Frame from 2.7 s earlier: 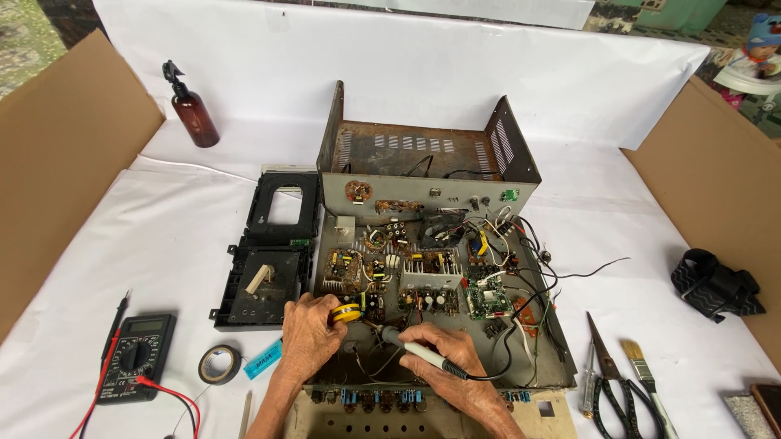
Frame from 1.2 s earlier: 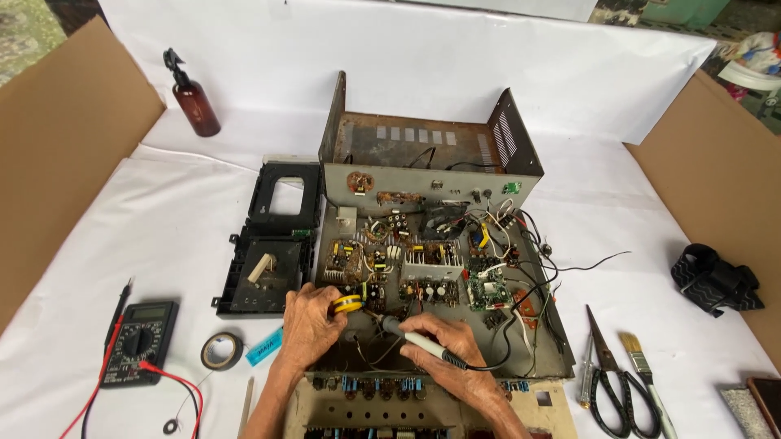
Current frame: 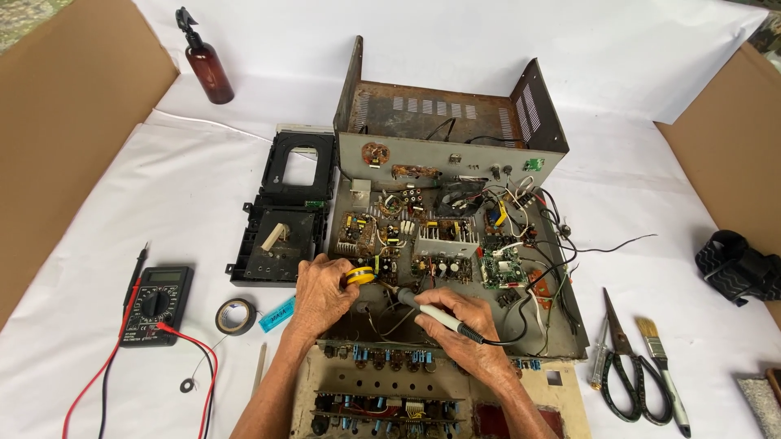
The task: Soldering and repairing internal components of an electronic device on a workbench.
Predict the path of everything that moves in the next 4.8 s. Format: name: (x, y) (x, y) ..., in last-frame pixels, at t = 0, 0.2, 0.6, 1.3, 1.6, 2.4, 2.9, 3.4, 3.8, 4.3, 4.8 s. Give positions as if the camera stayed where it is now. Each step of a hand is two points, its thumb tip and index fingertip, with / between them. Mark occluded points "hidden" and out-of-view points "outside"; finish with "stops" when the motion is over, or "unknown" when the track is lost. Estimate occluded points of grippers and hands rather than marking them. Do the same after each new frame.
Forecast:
white and grey soldering iron: (432, 312) (431, 312) (431, 311) (430, 314) (430, 316) (430, 316) (431, 312) (423, 324) stops
right hand: (418, 320)/(414, 300) (418, 321)/(414, 300) (418, 320)/(414, 299) (418, 322)/(410, 300) (417, 322)/(410, 300) (419, 324)/(411, 303) (420, 322)/(414, 301) (411, 330)/(404, 314) (416, 328)/(406, 308) (410, 328)/(402, 313) (411, 331)/(403, 313)

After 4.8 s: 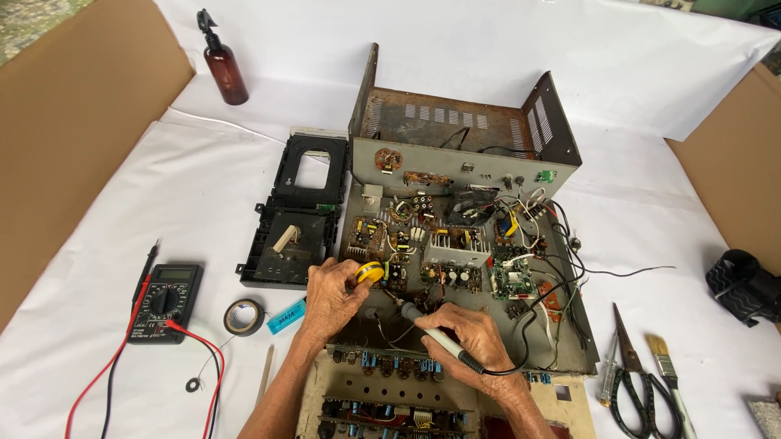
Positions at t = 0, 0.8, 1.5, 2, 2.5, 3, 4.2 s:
left hand: (364, 285)/(359, 284) (367, 278)/(362, 275) (366, 279)/(359, 279) (361, 277)/(357, 276) (359, 277)/(359, 265) stops

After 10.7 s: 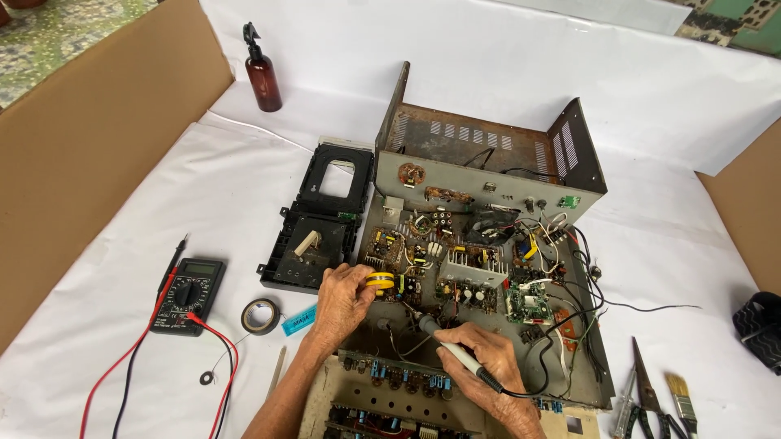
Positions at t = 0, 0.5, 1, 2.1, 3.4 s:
white and grey soldering iron: (450, 345) (446, 345) (485, 328) (468, 314) (467, 325)
right hand: (442, 356)/(434, 333) (439, 356)/(430, 334) (474, 325)/(472, 313) (459, 322)/(457, 301) (462, 329)/(457, 310)

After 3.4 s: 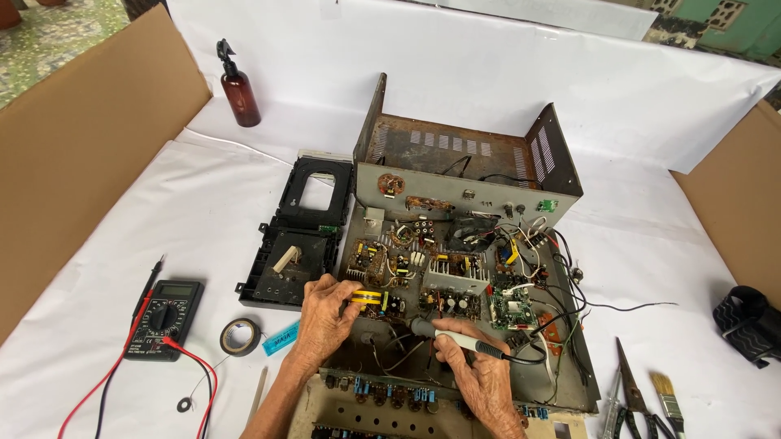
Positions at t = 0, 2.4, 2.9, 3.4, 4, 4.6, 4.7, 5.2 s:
white and grey soldering iron: (448, 337) hidden hidden (525, 322) (445, 318) stops

